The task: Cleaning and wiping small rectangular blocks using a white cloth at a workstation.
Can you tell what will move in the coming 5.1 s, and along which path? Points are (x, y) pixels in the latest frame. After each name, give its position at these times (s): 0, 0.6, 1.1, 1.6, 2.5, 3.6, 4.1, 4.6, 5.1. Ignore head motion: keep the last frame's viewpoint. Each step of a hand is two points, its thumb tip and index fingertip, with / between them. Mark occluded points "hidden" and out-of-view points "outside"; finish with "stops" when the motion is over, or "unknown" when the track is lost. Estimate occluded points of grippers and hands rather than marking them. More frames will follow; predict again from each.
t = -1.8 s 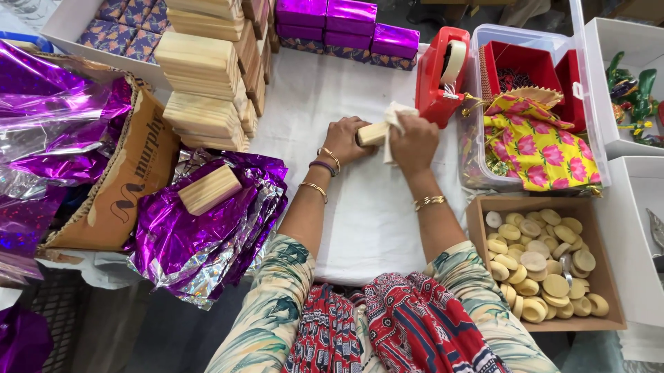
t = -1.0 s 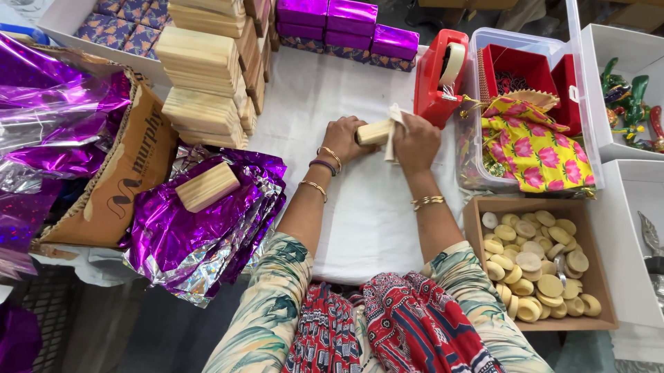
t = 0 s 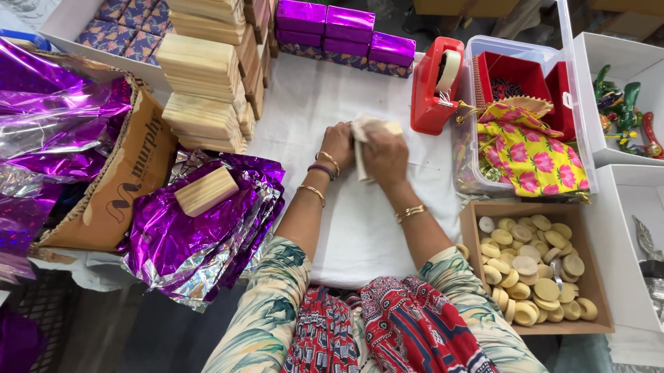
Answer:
small rectangular wooden block: (386, 130) (375, 127) (370, 126) (364, 138) (364, 137) (368, 137) (371, 139) (367, 138) (375, 123)
white wiping cloth: (362, 139) (391, 127) (388, 123) (377, 130) (374, 132) (384, 128) (394, 129) (386, 133) (413, 115)
left hand: (365, 139)/(362, 131) (374, 144)/(366, 119) (376, 141)/(355, 122) (367, 151)/(365, 114) (368, 154)/(363, 95) (371, 153)/(370, 97) (370, 161)/(367, 102) (370, 159)/(368, 101) (375, 135)/(374, 116)
right hand: (367, 140)/(367, 127) (396, 122)/(402, 107) (395, 122)/(398, 107) (374, 135)/(373, 125) (375, 134)/(374, 124) (380, 134)/(378, 124) (390, 130)/(388, 120) (384, 133)/(382, 122) (416, 117)/(418, 106)

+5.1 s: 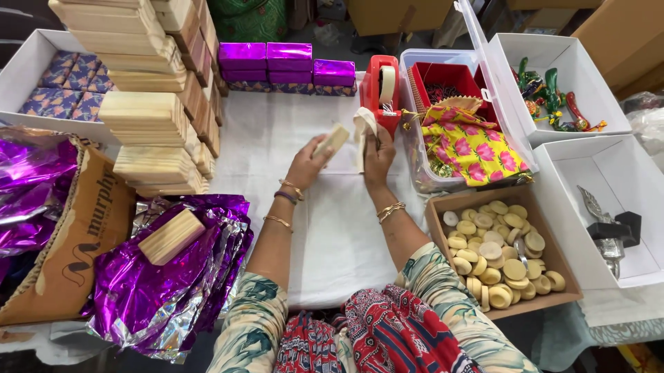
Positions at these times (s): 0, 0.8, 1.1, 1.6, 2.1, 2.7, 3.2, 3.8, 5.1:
small rectangular wooden block: (331, 143) (292, 143) (330, 151) (321, 145) (324, 147) (320, 144) (309, 140) (317, 140) (286, 134)
white wiping cloth: (363, 131) (307, 141) (354, 124) (335, 131) (336, 130) (333, 129) (321, 133) (330, 136) (303, 138)
left hand: (333, 154)/(329, 137) (287, 135)/(305, 130) (328, 145)/(327, 135) (321, 141)/(315, 137) (321, 143)/(315, 131) (320, 141)/(312, 130) (308, 136)/(299, 126) (315, 138)/(308, 127) (291, 132)/(284, 126)
right hand: (366, 132)/(366, 122) (312, 162)/(310, 141) (336, 146)/(342, 121) (330, 142)/(336, 121) (338, 139)/(328, 134) (334, 138)/(322, 138) (326, 141)/(315, 142) (330, 139)/(323, 130) (315, 148)/(310, 142)

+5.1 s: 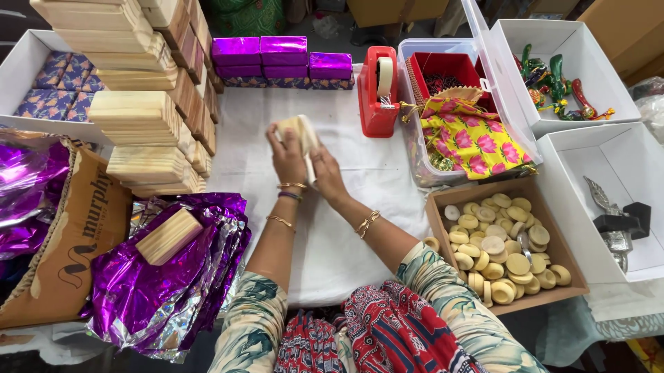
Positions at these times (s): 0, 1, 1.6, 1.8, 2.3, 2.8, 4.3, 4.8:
small rectangular wooden block: (289, 132) (314, 132) (298, 128) (284, 129) (322, 139) (278, 133) (339, 147) (293, 131)
white wiping cloth: (307, 136) (327, 123) (316, 129) (305, 140) (334, 122) (288, 141) (346, 115) (311, 131)
left hand: (295, 130)/(287, 123) (317, 132)/(308, 117) (304, 127)/(296, 117) (284, 125)/(280, 117) (326, 134)/(316, 125) (277, 127)/(285, 121) (352, 148)/(336, 128) (291, 128)/(290, 130)
right hand: (319, 145)/(313, 139) (336, 141)/(328, 137) (330, 141)/(320, 143) (317, 147)/(309, 145) (343, 131)/(333, 126) (305, 154)/(301, 134) (366, 123)/(352, 121) (311, 144)/(312, 130)

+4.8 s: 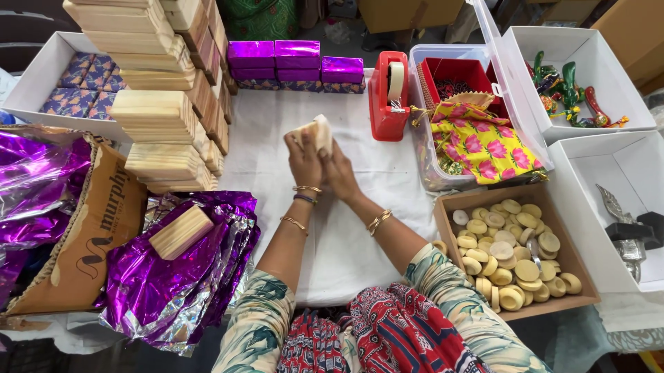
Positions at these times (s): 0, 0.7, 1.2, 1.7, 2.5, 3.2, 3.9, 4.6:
small rectangular wooden block: (305, 135) (326, 144) (310, 140) (282, 137) (316, 139) (314, 129) (343, 139) (332, 136)
white wiping cloth: (323, 135) (339, 126) (326, 134) (303, 156) (341, 127) (328, 130) (355, 131) (344, 129)
left hand: (303, 132)/(302, 134) (322, 137)/(319, 139) (302, 136)/(300, 133) (269, 129)/(273, 125) (309, 132)/(292, 131) (305, 130)/(299, 119) (336, 141)/(332, 127) (332, 139)/(322, 126)
right hand: (323, 148)/(323, 134) (341, 140)/(332, 144) (328, 149)/(320, 149) (306, 162)/(299, 163) (345, 137)/(341, 131) (316, 148)/(317, 135) (354, 131)/(341, 130) (346, 129)/(332, 129)

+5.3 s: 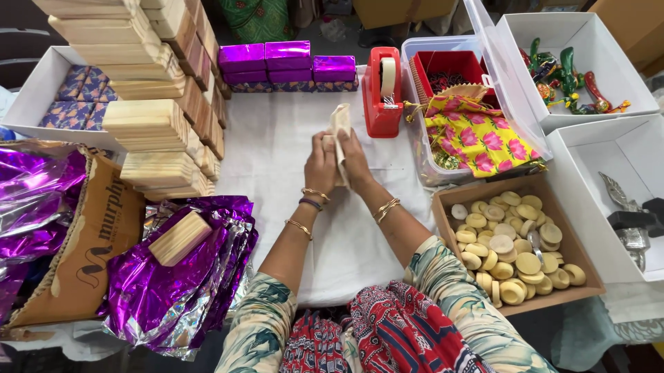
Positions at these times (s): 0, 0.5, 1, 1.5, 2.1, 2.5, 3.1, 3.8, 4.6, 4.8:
small rectangular wooden block: (329, 143) (289, 140) (334, 137) (346, 144) (349, 147) (305, 126) (340, 150) (294, 135) (300, 134) (334, 144)
white wiping cloth: (341, 128) (310, 146) (352, 128) (359, 125) (360, 128) (321, 144) (360, 127) (312, 137) (314, 145) (346, 130)
left hand: (324, 140)/(321, 133) (275, 134)/(271, 132) (337, 147)/(326, 135) (342, 147)/(335, 130) (342, 151)/(334, 132) (305, 137)/(291, 121) (330, 143)/(325, 144) (299, 134)/(288, 127) (296, 134)/(290, 123) (332, 145)/(326, 133)
right hand: (338, 134)/(330, 128) (308, 153)/(306, 145) (351, 134)/(342, 133) (358, 126)/(347, 125) (358, 128)/(344, 131) (320, 148)/(314, 143) (366, 124)/(353, 123) (324, 151)/(315, 146) (317, 152)/(315, 136) (348, 130)/(343, 121)

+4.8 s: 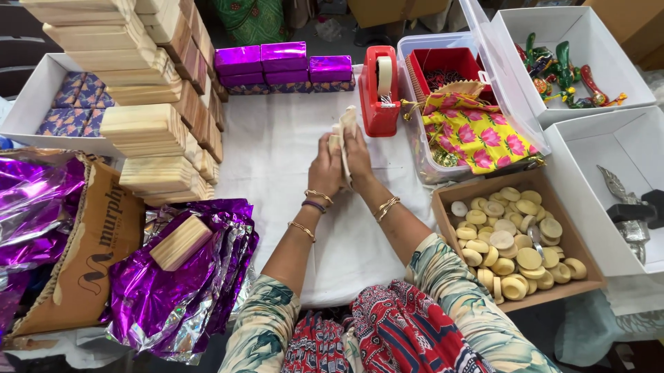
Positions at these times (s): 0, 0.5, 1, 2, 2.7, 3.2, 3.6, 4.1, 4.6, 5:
small rectangular wooden block: (335, 143) (316, 139) (324, 140) (302, 135) (321, 136) (355, 158) (293, 123) (316, 131) (341, 138) (292, 129)
white wiping cloth: (348, 128) (331, 133) (336, 128) (314, 143) (345, 126) (373, 126) (302, 133) (334, 133) (356, 120) (312, 137)
left hand: (333, 144)/(327, 132) (319, 138)/(315, 128) (324, 142)/(317, 130) (304, 137)/(298, 127) (325, 140)/(299, 132) (360, 171)/(343, 165) (295, 137)/(297, 136) (317, 138)/(307, 137) (339, 145)/(330, 145) (289, 135)/(296, 136)
right hand: (349, 129)/(344, 120) (331, 140)/(330, 125) (338, 137)/(333, 127) (317, 153)/(324, 137) (351, 134)/(337, 137) (374, 119)/(366, 129) (307, 153)/(306, 131) (332, 141)/(321, 143) (356, 128)/(343, 129) (315, 150)/(308, 143)

